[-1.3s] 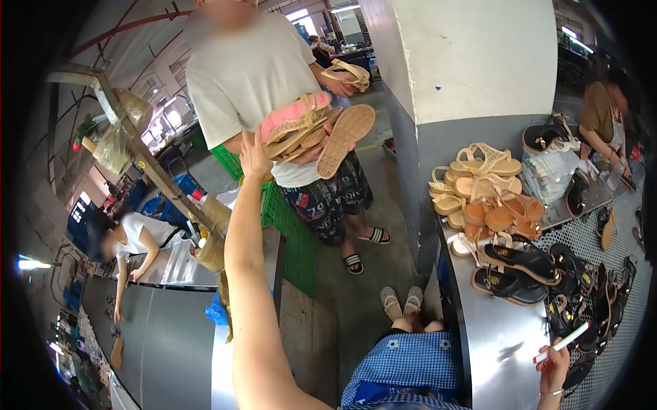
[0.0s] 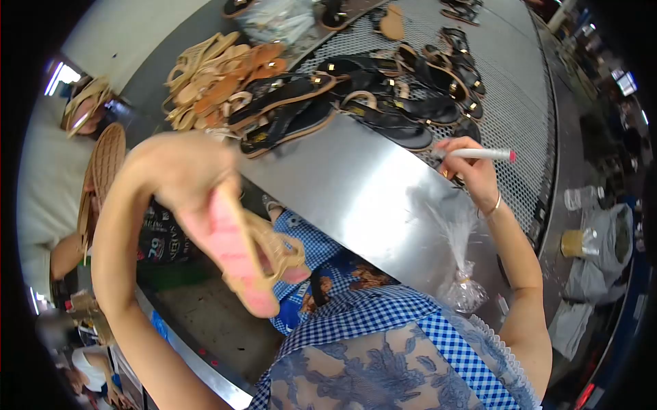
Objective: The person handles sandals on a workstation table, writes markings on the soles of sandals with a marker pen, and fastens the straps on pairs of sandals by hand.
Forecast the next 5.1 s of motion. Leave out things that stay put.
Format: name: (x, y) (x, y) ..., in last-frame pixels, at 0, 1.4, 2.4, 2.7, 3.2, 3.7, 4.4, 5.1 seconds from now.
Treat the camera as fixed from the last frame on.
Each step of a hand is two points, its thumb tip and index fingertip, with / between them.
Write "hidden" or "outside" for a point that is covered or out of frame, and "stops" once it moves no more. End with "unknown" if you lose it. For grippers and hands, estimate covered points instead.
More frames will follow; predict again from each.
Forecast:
white marker pen: (474, 154) (468, 128) (417, 163) (416, 164) (417, 167) (418, 166) (438, 156) (359, 172)
white marker cap: (439, 153) (423, 134) (400, 210) (401, 210) (401, 209) (401, 209) (334, 235) (318, 208)
beige sandal with pink sole: (279, 256) (377, 162) (374, 171) (374, 171) (375, 170) (375, 170) (383, 199) (383, 199)
beige sandal with pink sole: (238, 251) (322, 190) (322, 190) (322, 190) (322, 190) (322, 190) (322, 190) (325, 184)
left hand: (200, 233)/(215, 211) (424, 144)/(426, 111) (402, 217)/(392, 196) (400, 217)/(391, 194) (400, 215)/(391, 208) (401, 216)/(391, 201) (349, 222)/(332, 215) (335, 214)/(315, 205)
right hand: (448, 161)/(448, 155) (460, 110)/(433, 134) (399, 141)/(396, 153) (395, 143)/(394, 157) (392, 148)/(394, 163) (395, 145)/(395, 160) (419, 127)/(406, 139) (335, 157)/(337, 167)

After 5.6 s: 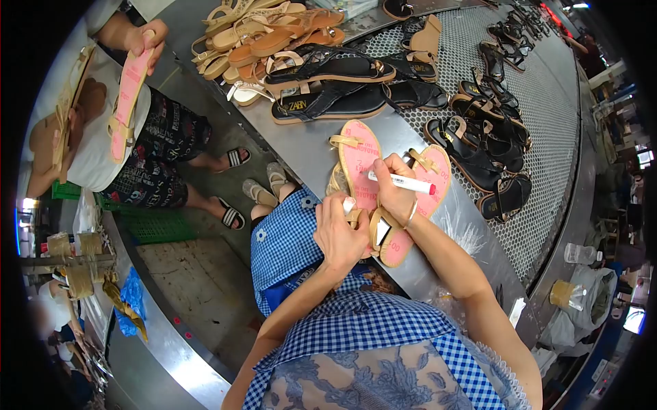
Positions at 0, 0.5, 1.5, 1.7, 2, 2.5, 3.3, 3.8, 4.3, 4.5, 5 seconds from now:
white marker pen: (400, 181) (405, 179) (472, 174) (485, 179) (465, 173) (457, 165) (473, 180) (407, 177) (396, 170) stops
white marker cap: (348, 204) (348, 204) (348, 270) (356, 269) (298, 283) (137, 172) (237, 235) (318, 220) stops
beige sandal with pink sole: (359, 177) (358, 179) (362, 199) (361, 220) stops
beige sandal with pink sole: hidden hidden hidden hidden hidden (148, 115) (267, 147) (346, 182) stops
left hand: (363, 212)/(346, 199) (362, 213)/(347, 198) (348, 246)/(339, 249) (350, 259)/(351, 257) (297, 262)/(296, 269) (177, 171)/(131, 170) (283, 220)/(255, 229) (353, 223)/(333, 220) (353, 222)/(336, 212) stops
right hand: (376, 162)/(377, 174) (381, 158)/(382, 170) (449, 151)/(445, 144) (471, 160)/(486, 144) (451, 161)/(462, 141) (442, 151)/(442, 137) (480, 154)/(466, 134) (378, 152)/(380, 161) (371, 147)/(374, 161) (366, 148)/(368, 160) (365, 150)/(368, 162)

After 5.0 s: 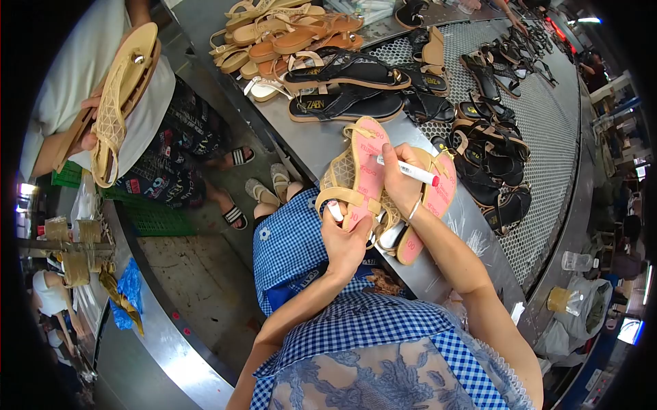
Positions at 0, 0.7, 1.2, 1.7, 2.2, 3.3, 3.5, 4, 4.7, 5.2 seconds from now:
white marker pen: (407, 169) (409, 172) (441, 191) (422, 191) (445, 203) (581, 323) (575, 310) (577, 299) hidden hidden
white marker cap: (335, 210) (334, 210) (357, 207) (378, 209) (401, 228) hidden hidden hidden hidden hidden
beige sandal with pink sole: (391, 210) (391, 210) (391, 210) (391, 210) (391, 210) (391, 210) (391, 210) (391, 210) (418, 165) (394, 147)
beige sandal with pink sole: (360, 176) (359, 175) (363, 179) (367, 170) (374, 177) (363, 177) (360, 172) (383, 163) (367, 168) (365, 147)
bunch of black sandals: (489, 153) (489, 153) (489, 153) (489, 153) (489, 153) (489, 153) (489, 153) (489, 153) (492, 167) (517, 131)
left hand: (369, 218)/(353, 207) (369, 215)/(351, 209) (361, 213)/(352, 201) (369, 216)/(358, 212) (395, 234)/(386, 242) (344, 212)/(315, 179) (341, 212)/(315, 180) (383, 235)/(406, 220) (422, 202)/(427, 158) (373, 170)/(363, 123)
right hand: (382, 149)/(384, 160) (389, 148)/(390, 163) (442, 164)/(409, 191) (407, 174)/(387, 207) (435, 187)/(408, 216) (580, 327)/(584, 326) (569, 329)/(573, 327) (580, 308)/(582, 303) (490, 202)/(497, 176) (535, 141)/(534, 119)

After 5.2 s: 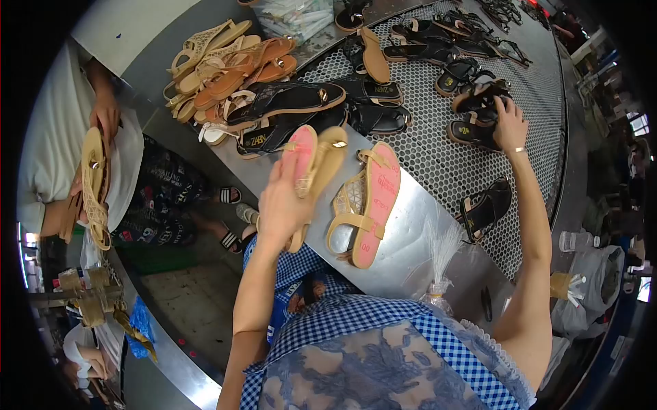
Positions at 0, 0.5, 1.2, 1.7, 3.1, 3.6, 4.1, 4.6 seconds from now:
beige sandal with pink sole: (372, 205) (355, 205) (47, 219) (67, 199) hidden hidden hidden hidden
beige sandal with pink sole: (322, 172) (313, 199) (67, 248) (56, 191) hidden hidden hidden hidden
beige sandal with pink sole: (298, 176) (274, 201) (41, 264) (50, 157) hidden hidden hidden hidden
black thong sandal: (368, 91) (368, 91) (368, 91) (368, 91) (410, 90) (390, 165) (423, 123) (322, 139)
black thong sandal: (378, 119) (378, 119) (378, 119) (378, 119) (423, 116) (404, 203) (392, 189) (220, 170)
black thong sandal: (486, 209) (486, 209) (486, 209) (484, 210) (518, 179) stops
bunch of black sandals: (479, 115) (490, 105) stops
left hand: (310, 197)/(292, 154) (265, 212)/(288, 204) (88, 254)/(78, 242) unknown
right hand: (503, 121)/(496, 97) (369, 226)/(353, 216) (417, 286)/(410, 266) (499, 199)/(517, 190) (441, 91)/(437, 81) (415, 169)/(417, 149) (473, 120)/(477, 105) (391, 142)/(395, 134)

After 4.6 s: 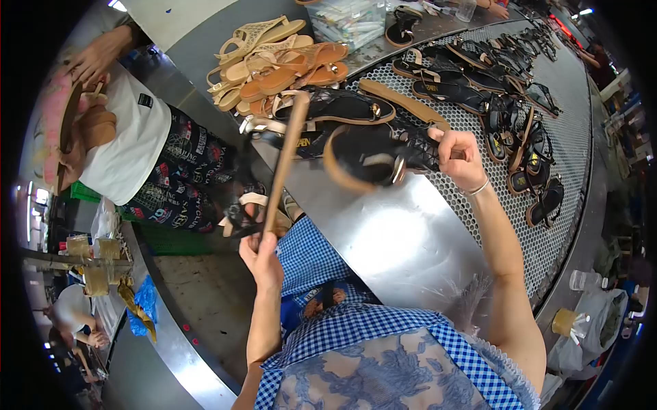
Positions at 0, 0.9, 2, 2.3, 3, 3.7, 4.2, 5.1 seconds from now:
black thong sandal: (380, 156) (362, 231) (362, 231) (362, 231) (378, 227) (313, 97) (314, 132) (312, 136)
black thong sandal: (275, 169) (255, 133) outside outside outside outside outside hidden
black thong sandal: (337, 108) (373, 140) hidden hidden hidden hidden hidden hidden
black sandal with tan sole: (402, 105) hidden (407, 123) (406, 125) (498, 177) (516, 114) (529, 116) (526, 121)
left hand: (268, 233)/(256, 208) (276, 190)/(282, 184) (112, 381)/(109, 369) (304, 245)/(280, 216) (368, 250)/(372, 228) (333, 149)/(321, 132) (360, 173)/(352, 145) (352, 172)/(336, 144)
right hand: (442, 169)/(446, 162) (424, 112)/(414, 110) (424, 155)/(429, 120) (417, 145)/(413, 125) (503, 223)/(512, 204) (519, 152)/(523, 135) (525, 149)/(530, 148) (522, 156)/(528, 149)

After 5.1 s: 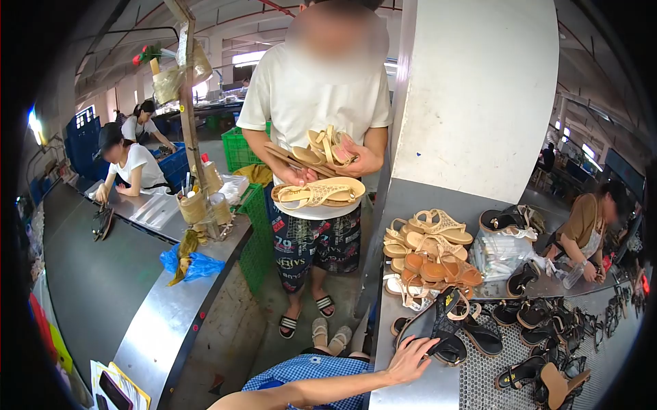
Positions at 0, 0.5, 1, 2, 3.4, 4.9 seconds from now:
black thong sandal: (429, 323) (430, 317) (428, 317) (430, 316) (453, 320) (453, 320)
black sandal with tan sole: (554, 384) (553, 386) (548, 389) (543, 393) (569, 379) (566, 396)
black thong sandal: hidden hidden hidden hidden (544, 392) (468, 373)
left hand: (429, 360)/(437, 338) (429, 359)/(437, 338) (429, 359)/(437, 338) (429, 359)/(437, 339) (542, 356)/(538, 356) (448, 386)/(454, 390)
right hand: outside/(540, 407) outside/(538, 409) outside outside (559, 392)/(575, 386) outside

